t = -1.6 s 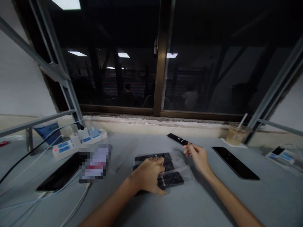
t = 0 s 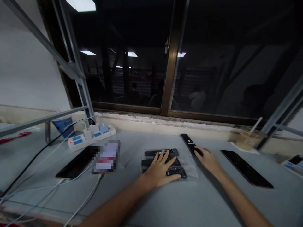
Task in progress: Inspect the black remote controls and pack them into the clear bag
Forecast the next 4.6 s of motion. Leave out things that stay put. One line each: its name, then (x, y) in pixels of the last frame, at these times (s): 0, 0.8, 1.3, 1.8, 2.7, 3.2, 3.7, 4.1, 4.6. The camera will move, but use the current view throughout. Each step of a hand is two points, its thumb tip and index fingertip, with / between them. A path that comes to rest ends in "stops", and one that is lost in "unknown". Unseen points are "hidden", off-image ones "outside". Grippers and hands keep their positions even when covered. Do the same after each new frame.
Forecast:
black remote control: (191, 145) (192, 148) (187, 147) (188, 145) (188, 146) (189, 145) (187, 144) (188, 138) (177, 140)
clear plastic bag: (131, 153) (130, 151) (129, 151) (134, 149) (136, 148) (141, 153) (141, 153) (138, 148) (141, 146)
left hand: (181, 177)/(176, 158) (141, 143)/(140, 142) (138, 146)/(138, 146) (142, 146)/(145, 143) (151, 145)/(158, 144) (156, 153)/(159, 151) (162, 153)/(161, 151) (149, 146)/(153, 145) (151, 148)/(156, 142)
right hand: (196, 151)/(194, 147) (193, 151)/(195, 151) (195, 156)/(190, 147) (194, 150)/(190, 143) (192, 151)/(191, 145) (191, 149)/(191, 145) (189, 147)/(190, 147) (194, 143)/(193, 138) (191, 148)/(181, 140)

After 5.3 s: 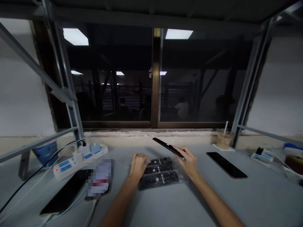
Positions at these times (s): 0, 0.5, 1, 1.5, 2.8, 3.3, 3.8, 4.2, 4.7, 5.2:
black remote control: (169, 148) (169, 153) (169, 154) (168, 149) (167, 149) (165, 149) (169, 147) (171, 145) (172, 155) (170, 158)
clear plastic bag: (134, 161) (135, 160) (132, 160) (134, 160) (135, 161) (134, 161) (134, 160) (135, 162) (139, 162) (138, 166)
left hand: (148, 160)/(147, 163) (149, 158)/(148, 155) (145, 160)/(148, 161) (150, 159)/(149, 158) (146, 160)/(149, 161) (147, 156)/(148, 150) (148, 157)/(149, 159) (150, 157)/(149, 159) (152, 161)/(154, 156) (156, 167)/(156, 163)
right hand: (177, 153)/(173, 147) (173, 155)/(171, 149) (173, 155)/(172, 150) (180, 156)/(171, 151) (181, 156)/(170, 155) (175, 153)/(174, 149) (181, 155)/(174, 150) (180, 148)/(181, 144) (183, 148)/(182, 147) (179, 149)/(180, 149)

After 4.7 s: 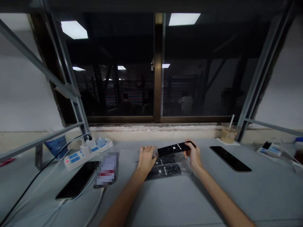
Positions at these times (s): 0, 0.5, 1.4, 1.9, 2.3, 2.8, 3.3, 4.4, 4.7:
black remote control: (175, 149) (173, 151) (174, 151) (175, 153) (173, 151) (173, 152) (174, 150) (160, 158) (158, 157)
clear plastic bag: (142, 155) (141, 159) (140, 160) (141, 161) (141, 157) (139, 159) (140, 157) (142, 161) (146, 159)
left hand: (155, 154)/(157, 150) (159, 160)/(159, 156) (158, 161)/(158, 157) (161, 163)/(160, 156) (158, 160)/(160, 154) (155, 161)/(159, 154) (159, 159)/(158, 153) (162, 161)/(162, 156) (160, 159)/(161, 154)
right hand: (186, 142)/(185, 141) (182, 143)/(183, 143) (182, 143)/(183, 143) (182, 145)/(183, 144) (181, 144)/(182, 143) (182, 144)/(182, 143) (182, 144)/(184, 143) (165, 155)/(163, 148) (167, 154)/(161, 149)

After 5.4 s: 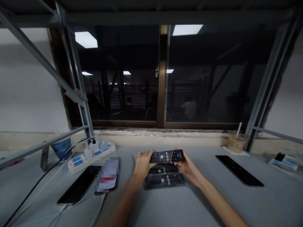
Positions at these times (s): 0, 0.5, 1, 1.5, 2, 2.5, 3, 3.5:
black remote control: (162, 157) (159, 161) (157, 164) (157, 167) (155, 165) (156, 173) (157, 173) (165, 196)
clear plastic bag: (154, 158) (156, 161) (158, 164) (159, 167) (158, 165) (160, 172) (161, 171) (170, 196)
left hand: (156, 162)/(156, 153) (157, 165)/(160, 152) (167, 171)/(164, 154) (168, 173)/(166, 159) (166, 168)/(168, 153) (172, 176)/(170, 164) (172, 175)/(172, 164) (190, 211)/(187, 194)
right hand: (181, 151)/(173, 150) (173, 159)/(170, 158) (173, 158)/(170, 158) (171, 163)/(168, 167) (173, 158)/(169, 157) (171, 164)/(172, 168) (175, 158)/(176, 166) (180, 153)/(178, 156)

